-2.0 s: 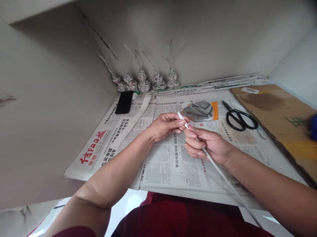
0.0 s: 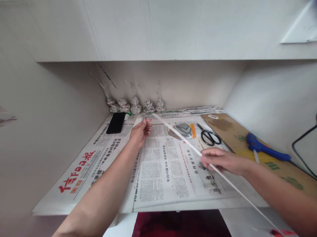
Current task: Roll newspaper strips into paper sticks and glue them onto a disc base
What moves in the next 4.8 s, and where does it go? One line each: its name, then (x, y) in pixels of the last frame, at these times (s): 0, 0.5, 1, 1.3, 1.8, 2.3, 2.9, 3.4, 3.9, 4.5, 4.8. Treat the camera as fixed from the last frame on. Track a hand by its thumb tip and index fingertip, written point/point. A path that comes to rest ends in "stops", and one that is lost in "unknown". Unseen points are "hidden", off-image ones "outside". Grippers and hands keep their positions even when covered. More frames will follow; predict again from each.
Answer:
rolled white paper stick: (212, 166) (194, 128) (186, 113) hidden hidden hidden hidden hidden hidden hidden hidden
long white newspaper strip: (126, 139) (126, 139) (126, 139) (122, 141) (122, 140) (139, 142) (161, 157) (157, 164) stops
left hand: (148, 119)/(150, 121) (152, 127)/(153, 126) (151, 131)/(153, 130) (141, 130)/(138, 124) (136, 130)/(131, 127) (157, 131)/(156, 128) (176, 144)/(172, 137) (177, 142)/(176, 135) (169, 134)/(170, 129) (169, 132)/(170, 131) (168, 131)/(170, 128)
right hand: (202, 155)/(207, 164) (199, 115)/(201, 119) (183, 114)/(182, 115) (186, 118)/(184, 119) (177, 129)/(175, 131) (173, 133)/(170, 138) (181, 127)/(179, 130) (176, 129)/(177, 138) (185, 131)/(183, 129) (181, 129)/(183, 133) (184, 130)/(181, 132)

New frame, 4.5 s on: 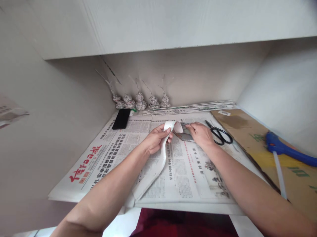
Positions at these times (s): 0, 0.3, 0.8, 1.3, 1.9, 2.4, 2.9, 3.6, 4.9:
long white newspaper strip: (160, 164) (160, 162) (161, 163) (163, 160) (150, 192) (141, 200) (157, 200) (166, 185) (170, 191)
left hand: (172, 129)/(174, 128) (172, 128)/(174, 124) (174, 130)/(176, 128) (176, 133)/(176, 134) (98, 167)/(108, 173) outside unknown
right hand: (187, 126)/(189, 131) (190, 127)/(187, 129) (189, 124)/(193, 124) (180, 129)/(182, 131) (184, 125)/(186, 126) (184, 127)/(187, 126) (181, 134)/(181, 132) (188, 171)/(182, 167) (187, 155)/(188, 154)

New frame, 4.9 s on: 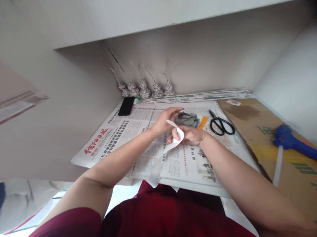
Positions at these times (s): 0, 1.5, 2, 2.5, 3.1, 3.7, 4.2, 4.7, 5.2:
long white newspaper strip: (157, 168) (137, 174) (123, 185) (143, 172) (155, 159) stops
left hand: (178, 114)/(184, 110) (98, 235)/(109, 218) unknown
right hand: (177, 141)/(179, 140) (179, 122)/(178, 122) (173, 121)/(174, 122) (168, 126)/(170, 126) (177, 119)/(179, 124) (186, 122)/(189, 115) (188, 115)/(190, 116) (187, 115)/(185, 115) (193, 114)/(194, 117)

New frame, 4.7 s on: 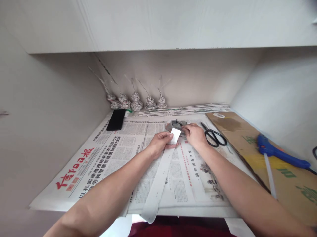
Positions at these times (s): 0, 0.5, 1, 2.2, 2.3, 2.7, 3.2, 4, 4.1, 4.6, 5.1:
right hand: (183, 128)/(180, 128) (189, 127)/(189, 129) (188, 127)/(189, 128) (176, 135)/(173, 134) (176, 135)/(173, 134) (176, 135)/(172, 133) (173, 138)/(172, 135) (176, 136)/(172, 134) (176, 135)/(172, 134) (177, 133)/(175, 134) (177, 132)/(176, 133)

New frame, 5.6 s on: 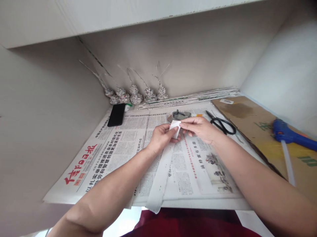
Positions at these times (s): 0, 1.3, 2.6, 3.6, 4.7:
left hand: (180, 127)/(180, 129) (182, 133)/(182, 131) (182, 131)/(182, 134) (183, 133)/(181, 135) (184, 133)/(184, 139)
right hand: (180, 125)/(177, 123) (177, 125)/(180, 125) (176, 126)/(176, 127) (173, 124)/(179, 128) (174, 124)/(179, 128)

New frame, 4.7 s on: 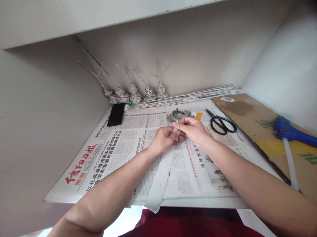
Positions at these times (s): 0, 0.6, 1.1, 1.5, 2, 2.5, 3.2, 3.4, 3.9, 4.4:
left hand: (183, 131)/(183, 138) (185, 134)/(185, 137) (187, 137)/(187, 138) (187, 136)/(188, 138) (189, 139)/(189, 141) (191, 140)/(188, 144) stops

